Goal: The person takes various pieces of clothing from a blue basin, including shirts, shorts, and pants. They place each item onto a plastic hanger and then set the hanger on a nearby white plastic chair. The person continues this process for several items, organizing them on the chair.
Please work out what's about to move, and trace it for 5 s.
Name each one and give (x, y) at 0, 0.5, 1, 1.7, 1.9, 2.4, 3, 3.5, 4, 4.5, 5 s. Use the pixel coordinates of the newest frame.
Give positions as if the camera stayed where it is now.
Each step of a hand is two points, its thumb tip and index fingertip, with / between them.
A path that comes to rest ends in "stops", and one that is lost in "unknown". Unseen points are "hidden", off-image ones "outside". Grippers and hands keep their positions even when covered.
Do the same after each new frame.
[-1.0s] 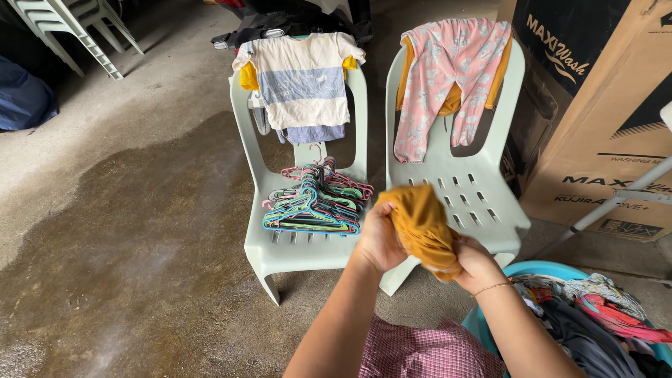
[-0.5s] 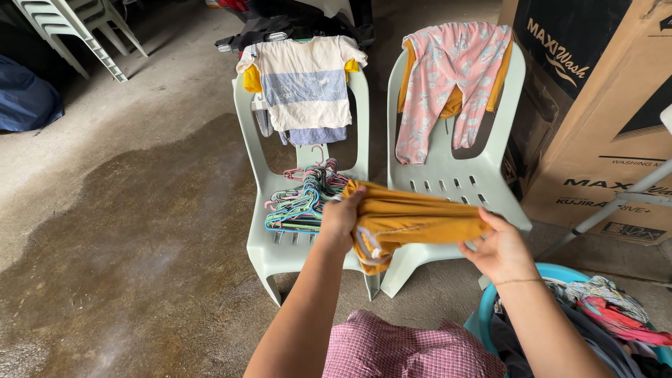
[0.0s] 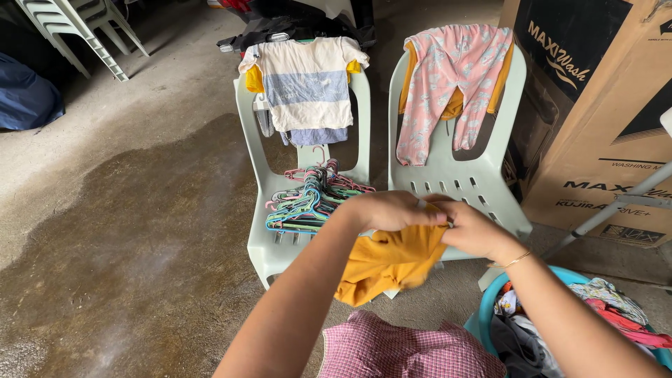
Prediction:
yellow sleeveless shirt with white trim: (394, 255) (419, 230) (446, 233) (409, 213) (391, 203) (338, 206) (300, 265) (297, 265) (304, 259) (367, 250) (393, 242)
blue plastic hanger: (309, 214) (309, 214) (309, 214) (309, 214) (310, 216) (312, 219) (313, 220) (315, 211) (329, 199) (390, 205) (414, 220)
left hand: (445, 222)/(435, 218) (383, 212)/(381, 181) (406, 220)/(400, 209) (366, 179)/(361, 162) (324, 159)/(327, 147) (299, 153)/(310, 149) (300, 229)/(302, 223) (304, 234)/(301, 231) (329, 234)/(328, 226) (317, 204)/(328, 192) (333, 200)/(345, 181)
right hand: (437, 234)/(416, 204) (454, 211)/(475, 217) (493, 261)/(480, 255) (472, 199)/(478, 192) (462, 185)/(448, 179) (405, 153)/(394, 142) (352, 232)/(351, 227) (354, 232)/(357, 232) (359, 242)/(356, 249) (449, 227)/(436, 222) (482, 240)/(471, 230)

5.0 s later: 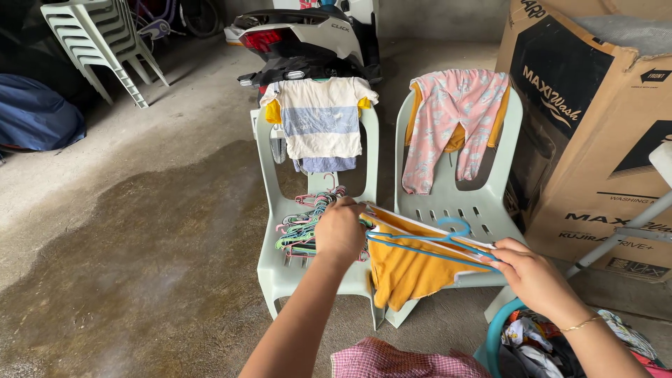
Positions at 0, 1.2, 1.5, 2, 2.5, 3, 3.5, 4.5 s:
yellow sleeveless shirt with white trim: (412, 265) (416, 277) (433, 270) (431, 264) (370, 208) (331, 115) (333, 126) (328, 132)
blue plastic hanger: (436, 244) (454, 244) (455, 221) (441, 198) (384, 147) (351, 43) (339, 56) (325, 68)
left hand: (355, 225)/(366, 208) (397, 228)/(401, 221) (390, 216)/(394, 206) (386, 201)/(388, 190) (317, 167)/(312, 157) (274, 63)/(280, 56) (299, 86)/(288, 58) (334, 177)/(331, 190)
right hand: (494, 263)/(483, 254) (510, 239)/(493, 241) (527, 251)/(522, 228) (491, 194)/(486, 184) (444, 149)/(441, 147) (400, 53)/(400, 53) (388, 64)/(394, 58) (362, 231)/(359, 226)

